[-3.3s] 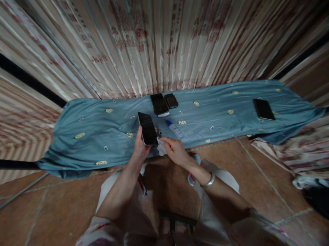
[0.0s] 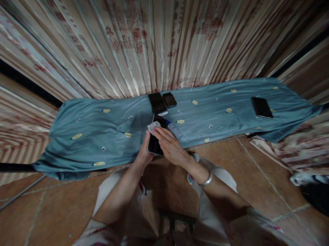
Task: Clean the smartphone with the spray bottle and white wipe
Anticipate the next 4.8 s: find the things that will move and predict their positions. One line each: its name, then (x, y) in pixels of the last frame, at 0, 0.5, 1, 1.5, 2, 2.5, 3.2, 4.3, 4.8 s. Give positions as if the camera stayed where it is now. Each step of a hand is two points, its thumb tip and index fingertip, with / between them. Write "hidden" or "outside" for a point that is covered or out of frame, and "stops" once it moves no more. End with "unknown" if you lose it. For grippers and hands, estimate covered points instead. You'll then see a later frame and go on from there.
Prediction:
lavender smartphone: (157, 135) (161, 140) (159, 138) (156, 133) (161, 131) (161, 129) (161, 132) stops
white wipe: (153, 127) (162, 118) (164, 117) (160, 124) hidden hidden (175, 131) (160, 132) (152, 126)
left hand: (149, 129)/(158, 130) (157, 132)/(164, 133) (154, 132)/(160, 133) (156, 132)/(160, 129) (162, 138)/(160, 127) (163, 140)/(151, 122) (149, 134)/(168, 138) (156, 136)/(163, 136) (157, 138)/(163, 140)
right hand: (162, 143)/(150, 130) (169, 134)/(159, 120) (169, 132)/(162, 120) (162, 134)/(156, 125) (163, 128)/(162, 128) (165, 126)/(169, 132) (171, 124)/(173, 127) (166, 133)/(157, 125) (160, 138)/(150, 128)

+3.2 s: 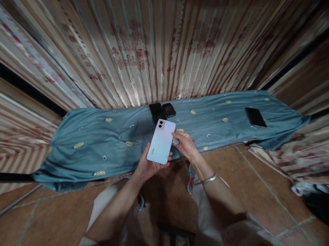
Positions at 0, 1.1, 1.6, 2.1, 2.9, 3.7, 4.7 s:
lavender smartphone: (161, 141) (161, 142) (160, 142) (164, 145) (164, 144) (157, 139) (152, 146)
white wipe: (175, 141) (161, 141) (154, 136) (164, 123) (171, 129) (164, 138) (162, 149)
left hand: (150, 143)/(168, 147) (157, 145)/(164, 145) (158, 147)/(163, 149) (164, 151)/(167, 155) (161, 150)/(167, 152) (155, 145)/(160, 145) (154, 148)/(156, 140)
right hand: (171, 134)/(173, 136) (166, 143)/(158, 135) (161, 147)/(152, 137) (172, 138)/(164, 124) (172, 132)/(169, 123) (163, 140)/(159, 133) (158, 148)/(153, 145)

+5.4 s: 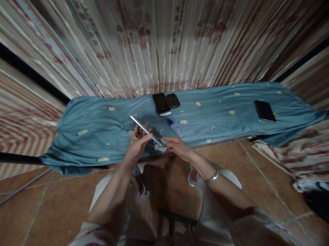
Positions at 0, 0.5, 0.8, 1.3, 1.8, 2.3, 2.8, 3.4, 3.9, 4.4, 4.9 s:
lavender smartphone: (147, 131) (144, 129) (146, 130) (156, 133) (164, 137) (168, 143) (172, 145) (164, 137) (155, 131) (151, 128) (156, 129)
white wipe: (161, 146) (160, 146) (161, 146) (162, 144) (168, 135) (170, 131) (171, 124) (162, 134) (159, 140) (163, 140) (164, 137)
left hand: (152, 135)/(145, 124) (153, 136)/(136, 119) (154, 135)/(134, 118) (159, 140)/(149, 124) (168, 146)/(164, 131) (172, 151)/(170, 137) (173, 151)/(176, 146) (161, 137)/(164, 139) (154, 130)/(159, 133) (149, 127)/(156, 128) (152, 130)/(159, 129)
right hand: (161, 144)/(157, 143) (161, 144)/(157, 143) (160, 145)/(158, 144) (161, 143)/(157, 143) (166, 134)/(163, 130) (170, 130)/(166, 125) (174, 128)/(168, 122) (166, 139)/(159, 133) (165, 146)/(157, 140) (166, 144)/(160, 140) (167, 143)/(161, 139)

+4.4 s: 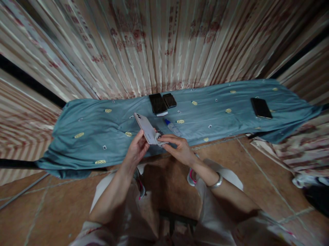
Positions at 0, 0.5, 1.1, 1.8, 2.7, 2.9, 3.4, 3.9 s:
lavender smartphone: (147, 129) (152, 130) (160, 135) (166, 141) (166, 140) (169, 142) (173, 144) (170, 142)
white wipe: (159, 140) (161, 137) (165, 129) (172, 124) (166, 130) (167, 128) (173, 125) (173, 124)
left hand: (144, 128)/(152, 129) (148, 131)/(155, 130) (155, 137)/(158, 138) (161, 143)/(171, 143) (162, 139)/(162, 142) (166, 142)/(167, 145) (173, 148)/(176, 148) (168, 146)/(174, 143)
right hand: (162, 145)/(156, 140) (163, 143)/(157, 139) (167, 135)/(162, 130) (174, 128)/(169, 124) (169, 134)/(161, 129) (171, 133)/(162, 126) (175, 128)/(169, 122) (175, 128)/(169, 122)

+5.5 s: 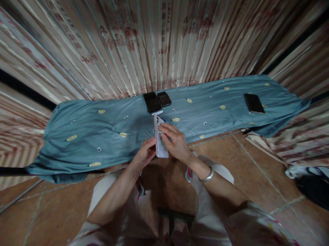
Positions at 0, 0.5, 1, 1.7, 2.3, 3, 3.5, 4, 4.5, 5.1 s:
lavender smartphone: (161, 137) (158, 135) (156, 133) (149, 129) (151, 130) (150, 129) (146, 127) (144, 126) stops
white wipe: (159, 129) (156, 132) (158, 131) (156, 133) (154, 133) (151, 138) (153, 138) (157, 142) (155, 147) (152, 149)
left hand: (159, 139)/(161, 140) (155, 136)/(157, 137) (151, 133)/(155, 133) (143, 129)/(148, 129) (148, 131)/(153, 132) (148, 129)/(154, 131) (143, 127)/(151, 128) (139, 126)/(147, 125) (144, 129)/(146, 125) (145, 130)/(145, 125)
right hand: (162, 134)/(155, 128) (160, 137)/(152, 132) (162, 136)/(155, 131) (159, 139)/(152, 135) (158, 140)/(150, 134) (157, 144)/(147, 139) (157, 144)/(149, 139) (158, 141)/(153, 137) (155, 143)/(153, 141) (152, 145)/(148, 142)

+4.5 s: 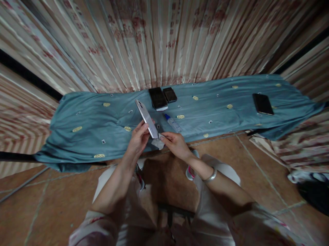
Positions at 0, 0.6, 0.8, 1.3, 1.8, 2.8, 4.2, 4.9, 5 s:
lavender smartphone: (147, 120) (147, 121) (147, 121) (152, 123) (160, 128) (163, 132) (154, 124) stops
white wipe: (158, 142) (156, 144) (156, 144) (157, 132) (158, 117) (166, 120) (164, 126) (164, 130) (163, 131)
left hand: (149, 124)/(151, 120) (150, 124)/(150, 120) (150, 125)/(150, 120) (154, 127)/(155, 123) (161, 132)/(162, 127) (163, 136)/(166, 132) (148, 121)/(153, 121) (149, 118)/(155, 118) (148, 117)/(154, 116)
right hand: (159, 138)/(156, 136) (157, 140)/(152, 137) (156, 140)/(151, 137) (160, 131)/(152, 126) (162, 124)/(155, 114) (166, 118)/(163, 112) (162, 127)/(158, 123) (161, 129)/(158, 125) (161, 131)/(157, 127)

